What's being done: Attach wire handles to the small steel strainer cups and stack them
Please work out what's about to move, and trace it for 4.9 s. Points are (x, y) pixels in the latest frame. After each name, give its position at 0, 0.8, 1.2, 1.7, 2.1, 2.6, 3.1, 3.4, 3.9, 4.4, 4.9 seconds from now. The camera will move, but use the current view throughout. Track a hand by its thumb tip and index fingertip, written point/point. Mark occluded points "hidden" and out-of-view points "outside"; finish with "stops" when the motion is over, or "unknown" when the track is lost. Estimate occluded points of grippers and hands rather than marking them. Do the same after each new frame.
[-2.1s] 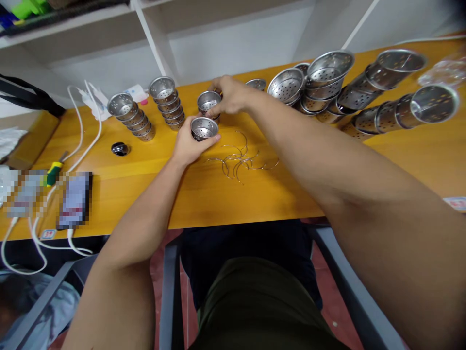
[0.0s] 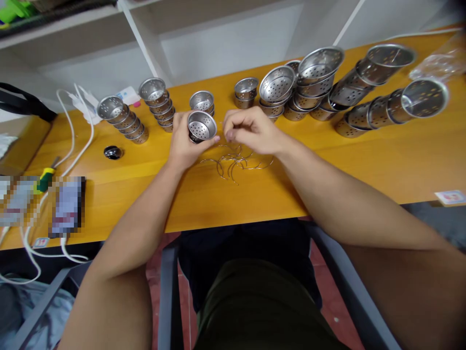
small perforated steel cup: (202, 102) (202, 102) (202, 102) (202, 102) (202, 102) (202, 102) (202, 102) (202, 102) (202, 102) (197, 114) (195, 118)
small perforated steel cup: (201, 125) (211, 85) (200, 96) (198, 96) (196, 95) (196, 95) (196, 95) (196, 95) (196, 95) (196, 109) (194, 112)
small perforated steel cup: (199, 138) (195, 136) (196, 139) (198, 129) (204, 129) (210, 135) (201, 130) (197, 125) (204, 73) (194, 99) (194, 103)
short stack of steel cups: (201, 114) (201, 114) (201, 114) (201, 114) (201, 114) (201, 114) (201, 114) (201, 114) (201, 114) (193, 127) (193, 130)
curved wire handle: hidden hidden hidden hidden hidden (213, 135) (233, 143) hidden hidden hidden hidden
left hand: (218, 144)/(198, 114) (210, 141)/(195, 113) (209, 141)/(191, 111) (211, 144)/(190, 110) (220, 144)/(202, 110) (225, 151)/(212, 113) (215, 144)/(199, 115) (207, 137)/(186, 110) (210, 143)/(190, 114) (210, 137)/(187, 109) (205, 136)/(195, 115)
right hand: (219, 139)/(229, 143) (202, 109)/(203, 78) (192, 117)/(200, 110) (192, 115)/(195, 104) (212, 142)/(204, 141) (209, 144)/(220, 139) (220, 125)/(231, 129) (216, 148)/(217, 135) (192, 98)/(196, 66) (190, 120)/(186, 91) (189, 130)/(175, 101)

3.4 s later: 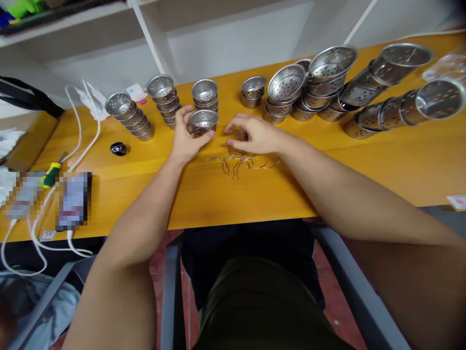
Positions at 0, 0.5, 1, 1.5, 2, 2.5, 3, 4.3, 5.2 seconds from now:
small perforated steel cup: (206, 102) (206, 102) (204, 112) (202, 115) (203, 114) (207, 97) stops
small perforated steel cup: (205, 91) (205, 91) (203, 106) (201, 109) (202, 108) (206, 90) stops
small perforated steel cup: (203, 122) (213, 69) (202, 96) (201, 100) (201, 98) (205, 81) (201, 80) stops
short stack of steel cups: (208, 109) (208, 109) (202, 124) (200, 127) (203, 124) (208, 109) stops
small perforated steel cup: (286, 84) (286, 84) (286, 84) (286, 84) (286, 84) (286, 84) (286, 84) (293, 74) (226, 125)
small perforated steel cup: (282, 100) (282, 100) (282, 100) (282, 100) (282, 100) (282, 100) hidden (285, 93) (214, 137)
left hand: (213, 134)/(192, 107) (216, 141)/(196, 112) (216, 135)/(193, 107) (211, 134)/(201, 112) (211, 136)/(199, 115) (214, 140)/(209, 129) (212, 138)/(210, 129) (213, 139)/(211, 131) (241, 141)/(226, 109)
right hand: (223, 146)/(224, 133) (200, 95)/(205, 62) (197, 117)/(194, 87) (195, 127)/(183, 98) (197, 135)/(189, 86) (201, 115)/(209, 78) (248, 104)/(244, 67) (277, 91)/(275, 88) (229, 153)/(234, 135)

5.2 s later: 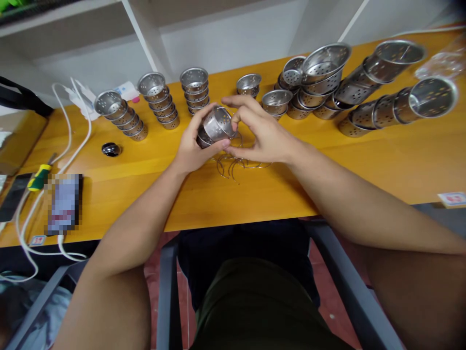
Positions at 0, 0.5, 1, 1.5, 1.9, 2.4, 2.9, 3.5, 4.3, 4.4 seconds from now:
small perforated steel cup: (218, 124) (217, 127) (213, 128) (200, 115) (218, 121) (225, 108) (222, 113) stops
small perforated steel cup: (207, 137) (203, 135) (199, 135) (192, 133) (202, 137) (199, 123) (204, 134) (207, 135) (203, 129) (199, 126)
curved wire handle: (224, 124) (228, 131) (233, 139) (232, 145) hidden hidden hidden hidden hidden hidden
curved wire handle: hidden hidden hidden hidden hidden hidden (206, 134) (211, 134) (222, 141) (230, 149)
left hand: (235, 140)/(219, 108) (228, 140)/(216, 117) (218, 141)/(213, 117) (204, 128)/(193, 109) (217, 139)/(210, 115) (210, 146)/(192, 108) (216, 155)/(208, 123) (219, 159)/(209, 125) (216, 146)/(200, 119) (213, 141)/(195, 114)
right hand: (223, 153)/(228, 135) (227, 143)/(231, 137) (235, 143)/(234, 137) (237, 155)/(235, 152) (224, 139)/(225, 132) (225, 118)/(228, 116) (223, 145)/(211, 149) (215, 148)/(212, 141) (224, 156)/(226, 149) (226, 154)/(228, 148)

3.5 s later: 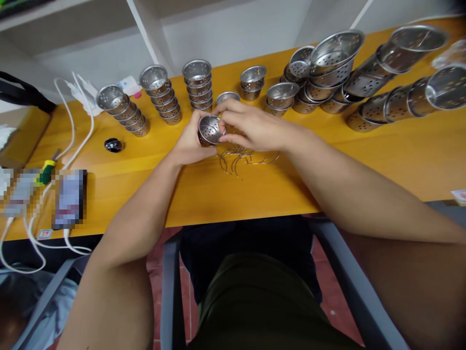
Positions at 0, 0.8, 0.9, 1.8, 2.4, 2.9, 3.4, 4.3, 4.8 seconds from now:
small perforated steel cup: (210, 129) (205, 124) (201, 121) (230, 77) (226, 97) stops
small perforated steel cup: (253, 78) (253, 78) (253, 78) (253, 78) (253, 78) (249, 76) (248, 71) (219, 122) (224, 130)
small perforated steel cup: (251, 91) (251, 91) (251, 91) hidden hidden hidden (247, 89) (207, 135) (210, 137)
curved wire handle: (214, 129) (225, 136) (233, 145) hidden hidden hidden hidden hidden hidden
left hand: (222, 155)/(211, 121) (218, 141)/(203, 114) (216, 137)/(197, 109) (218, 135)/(209, 111) (217, 137)/(211, 117) (215, 137)/(211, 120) (216, 138)/(212, 121) (234, 149)/(220, 115) (233, 153)/(227, 121)
right hand: (218, 144)/(215, 137) (227, 151)/(229, 144) (229, 150)/(231, 143) (223, 97)/(229, 97) (218, 105)/(228, 108) (244, 81)/(239, 77) (250, 90)/(248, 87) (229, 149)/(223, 145) (235, 147)/(233, 145)

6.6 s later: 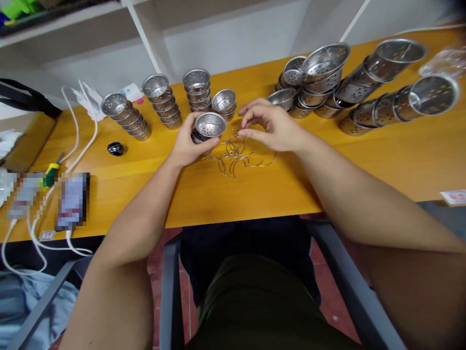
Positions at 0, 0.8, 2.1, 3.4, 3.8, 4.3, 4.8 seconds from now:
small perforated steel cup: (210, 125) (216, 126) (228, 98) stops
small perforated steel cup: (200, 136) (202, 138) (200, 137) (213, 139) stops
curved wire handle: hidden hidden hidden (215, 139) (214, 141) (215, 142) (212, 148)
left hand: (218, 147)/(208, 118) (220, 150)/(211, 114) (218, 142)/(207, 119) (224, 162)/(216, 120) stops
right hand: (238, 139)/(242, 132) (222, 145)/(217, 130) (220, 116)/(223, 106) (224, 156)/(221, 148) (223, 155)/(224, 151) (222, 153)/(223, 149) (222, 151)/(224, 145)

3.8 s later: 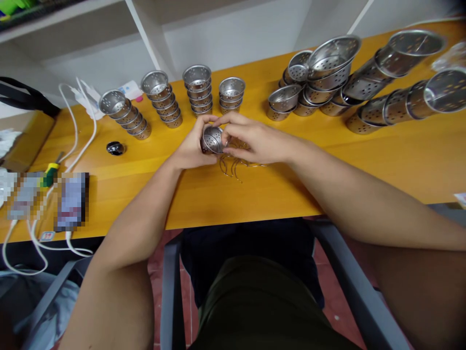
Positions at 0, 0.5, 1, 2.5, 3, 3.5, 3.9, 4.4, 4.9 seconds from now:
small perforated steel cup: (213, 139) (213, 138) (211, 138) (231, 81) (228, 80) stops
small perforated steel cup: (284, 97) (284, 97) (284, 97) (284, 97) (284, 97) (282, 103) (211, 125) (216, 133) (219, 132)
left hand: (223, 165)/(218, 122) (223, 162)/(219, 122) (222, 161)/(216, 121) (216, 142)/(212, 119) (216, 143)/(210, 120) (218, 143)/(211, 121) (230, 146)/(208, 101) (227, 151)/(220, 118) (230, 153)/(220, 118)
right hand: (224, 154)/(225, 150) (223, 152)/(225, 148) (224, 150)/(225, 143) (228, 96)/(234, 83) (223, 88)/(236, 56) (277, 110)/(282, 108) (228, 143)/(222, 142) (226, 149)/(221, 147) (224, 137)/(237, 137)

